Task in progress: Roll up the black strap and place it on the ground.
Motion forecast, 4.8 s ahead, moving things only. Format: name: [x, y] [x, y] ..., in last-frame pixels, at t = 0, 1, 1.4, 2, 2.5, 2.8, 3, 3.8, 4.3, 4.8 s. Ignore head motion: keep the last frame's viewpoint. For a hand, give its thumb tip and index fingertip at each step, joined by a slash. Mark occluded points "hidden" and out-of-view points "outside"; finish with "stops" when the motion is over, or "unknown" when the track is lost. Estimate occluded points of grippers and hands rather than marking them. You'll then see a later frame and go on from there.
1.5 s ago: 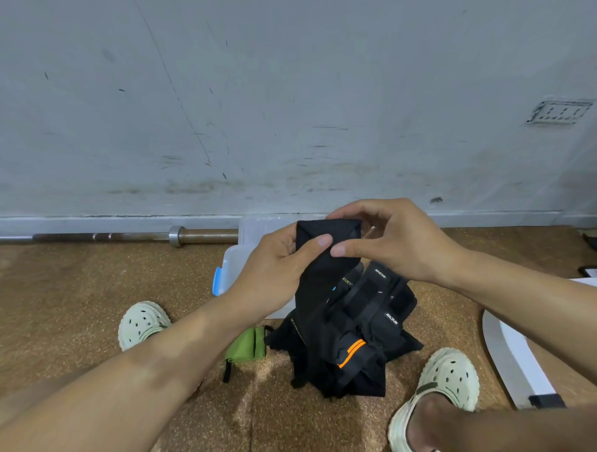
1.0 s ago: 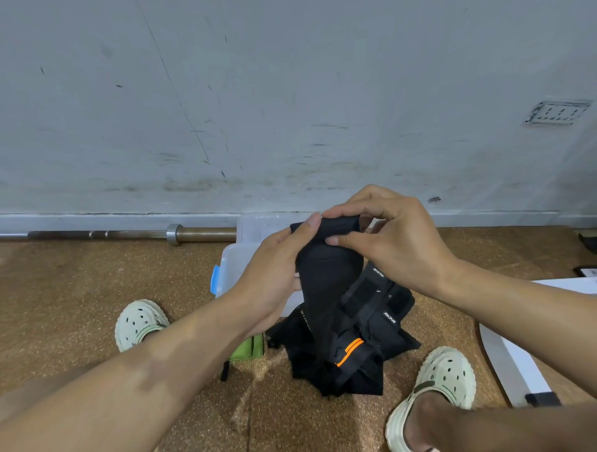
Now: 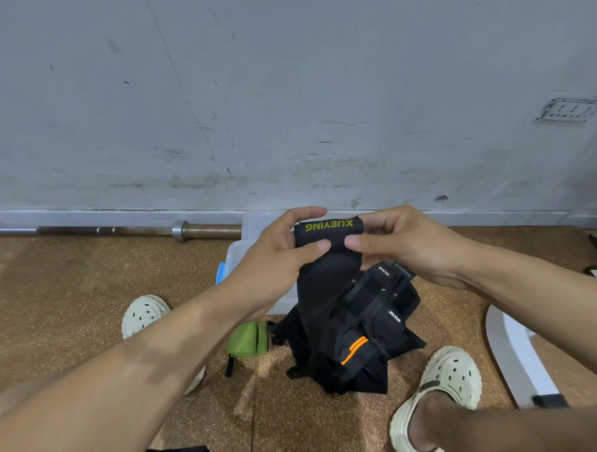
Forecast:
black strap with yellow XUEYING lettering: [327, 264] [313, 240] [314, 237] [323, 239] [332, 241] [334, 245] [329, 247] [339, 243] stops
left hand: [324, 245]/[328, 214] [309, 210]/[313, 196] [313, 198]/[318, 199] [321, 203]/[320, 191] [333, 217]/[326, 199] [329, 216]/[324, 206] [327, 229]/[323, 212] [335, 214]/[341, 216] [336, 235]/[330, 212] [333, 205]/[345, 213]
right hand: [351, 243]/[332, 236] [326, 213]/[322, 176] [320, 209]/[314, 184] [334, 212]/[323, 183] [344, 210]/[337, 190] [346, 224]/[343, 197] [351, 213]/[335, 207] [356, 226]/[347, 202] [356, 224]/[340, 208] [348, 232]/[346, 200]

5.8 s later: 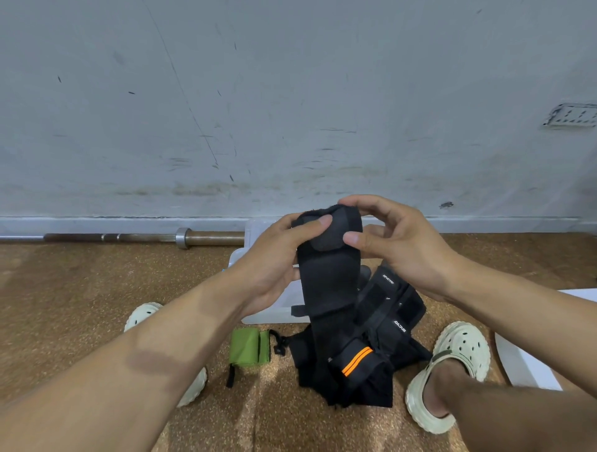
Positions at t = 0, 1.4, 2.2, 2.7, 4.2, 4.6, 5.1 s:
black strap with yellow XUEYING lettering: [329, 253] [325, 256] [329, 244] [330, 246] [313, 250] [303, 237] [295, 220]
left hand: [330, 223]/[328, 221] [329, 230]/[323, 216] [333, 223]/[339, 224] [336, 262]/[325, 216] [339, 244]/[308, 244] [326, 237]/[295, 230] [292, 214]/[256, 202]
right hand: [348, 236]/[341, 204] [350, 254]/[335, 216] [350, 244]/[339, 207] [346, 240]/[334, 215] [316, 270]/[312, 211] [305, 259]/[312, 191] [346, 246]/[345, 245]

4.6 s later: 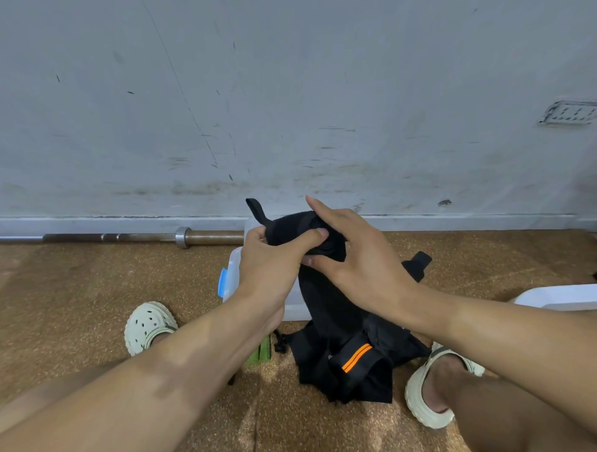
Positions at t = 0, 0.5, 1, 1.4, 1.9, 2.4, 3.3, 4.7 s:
black strap with yellow XUEYING lettering: [303, 235] [294, 217] [297, 214] [341, 223] [356, 237] [353, 237] [335, 256] [269, 333]
left hand: [325, 234]/[295, 228] [292, 212]/[256, 200] [328, 232]/[254, 187] [306, 212]/[283, 213] [337, 237]/[331, 219] [333, 236]/[328, 221] [319, 240]/[299, 218] [261, 282]/[254, 255]
right hand: [305, 256]/[312, 189] [345, 243]/[344, 242] [316, 216]/[298, 230] [338, 229]/[334, 205] [352, 253]/[340, 208] [357, 238]/[339, 211] [325, 244]/[337, 221] [268, 335]/[287, 310]

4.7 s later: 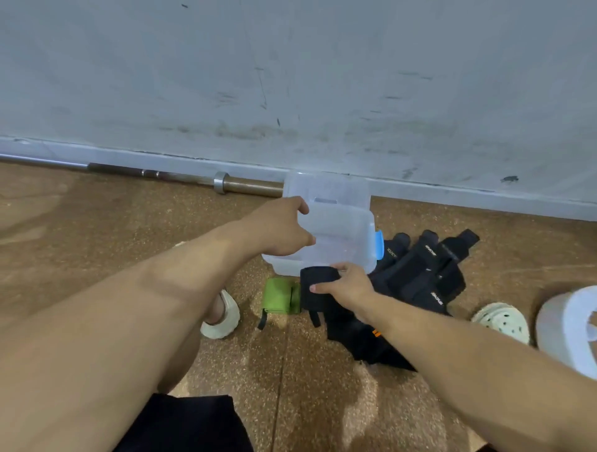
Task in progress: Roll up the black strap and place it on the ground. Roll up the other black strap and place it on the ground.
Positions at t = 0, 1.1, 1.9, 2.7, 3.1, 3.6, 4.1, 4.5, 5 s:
black strap with yellow XUEYING lettering: [318, 288] [301, 299] [311, 307] stops
black strap with white logo: [413, 264] [413, 264] [413, 264] [468, 192] [376, 205] [395, 204] [371, 214] [348, 231] [405, 279]
left hand: [317, 234]/[309, 205] [311, 233]/[325, 212] [341, 237]/[350, 214] [400, 236]/[395, 175] [390, 185]/[399, 191] [399, 182]/[407, 211] [365, 173]/[384, 174] [318, 173]/[320, 171] [385, 276]/[392, 222]
right hand: [309, 289]/[328, 268] [301, 295]/[320, 284] [370, 324]/[374, 315] [496, 156]/[508, 153] [480, 160]/[462, 149] [480, 157]/[472, 153] [401, 258]/[384, 251] [393, 269]/[403, 278] [405, 250]/[407, 245]

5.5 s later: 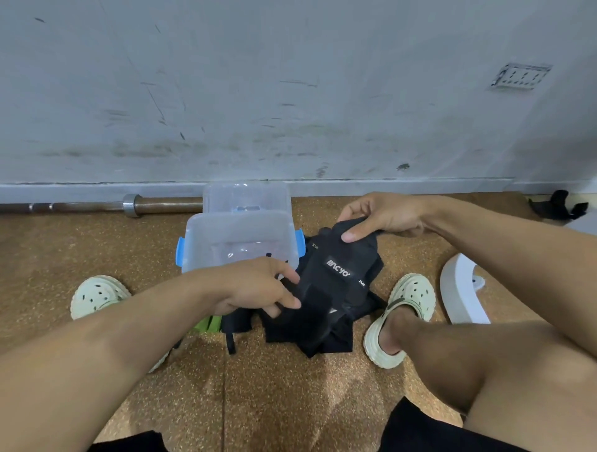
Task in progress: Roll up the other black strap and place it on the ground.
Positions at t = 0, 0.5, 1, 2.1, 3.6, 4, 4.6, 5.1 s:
black strap with white logo: [331, 280] [340, 304] [286, 289] [284, 259] [294, 266] [300, 268] [283, 248] [274, 204]
second black strap with white logo: [350, 288] [350, 288] [350, 288] [351, 248] [330, 214] [323, 207] [312, 207] [326, 240]
left hand: [300, 308]/[300, 285] [326, 264]/[334, 269] [286, 277]/[291, 267] [275, 239]/[282, 213] [297, 222]/[278, 139] [301, 223]/[275, 143] [284, 191]/[278, 168] [256, 162]/[244, 138]
right hand: [346, 243]/[338, 234] [327, 240]/[316, 225] [358, 259]/[353, 252] [350, 237]/[356, 235] [319, 173]/[311, 184] [308, 190]/[314, 187] [313, 185]/[320, 183] [313, 195]/[308, 188]

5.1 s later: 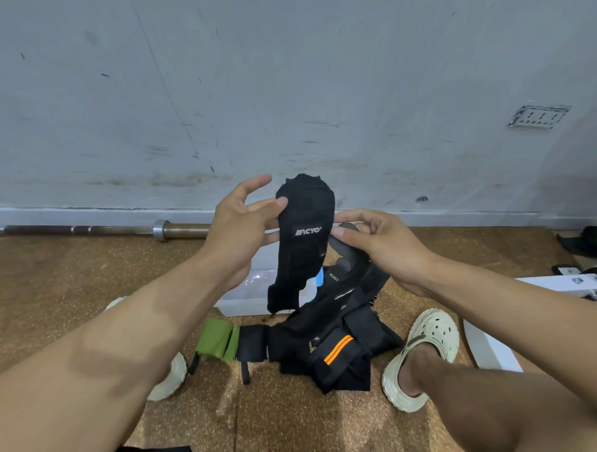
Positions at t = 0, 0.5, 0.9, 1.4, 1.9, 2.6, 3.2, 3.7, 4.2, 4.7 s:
black strap with white logo: [302, 242] [318, 233] [280, 262] [287, 208] [290, 203] [298, 207] [295, 207] [263, 183] [266, 183] [288, 198]
second black strap with white logo: [347, 275] [348, 274] [356, 287] [314, 296] [315, 292] [319, 291] [310, 293] [293, 282] [277, 287] [286, 278]
left hand: [284, 200]/[273, 178] [311, 238]/[287, 207] [266, 213]/[244, 190] [277, 220]/[240, 159] [290, 231]/[240, 168] [300, 241]/[250, 170] [292, 235]/[248, 184] [264, 208]/[212, 170] [262, 203]/[218, 166] [288, 223]/[245, 177]
right hand: [335, 231]/[330, 223] [348, 192]/[342, 198] [345, 240]/[334, 234] [313, 248]/[315, 244] [311, 239]/[313, 234] [315, 237]/[321, 233] [301, 252]/[294, 247] [294, 267]/[299, 267] [288, 281]/[294, 287] [291, 230]/[306, 224]

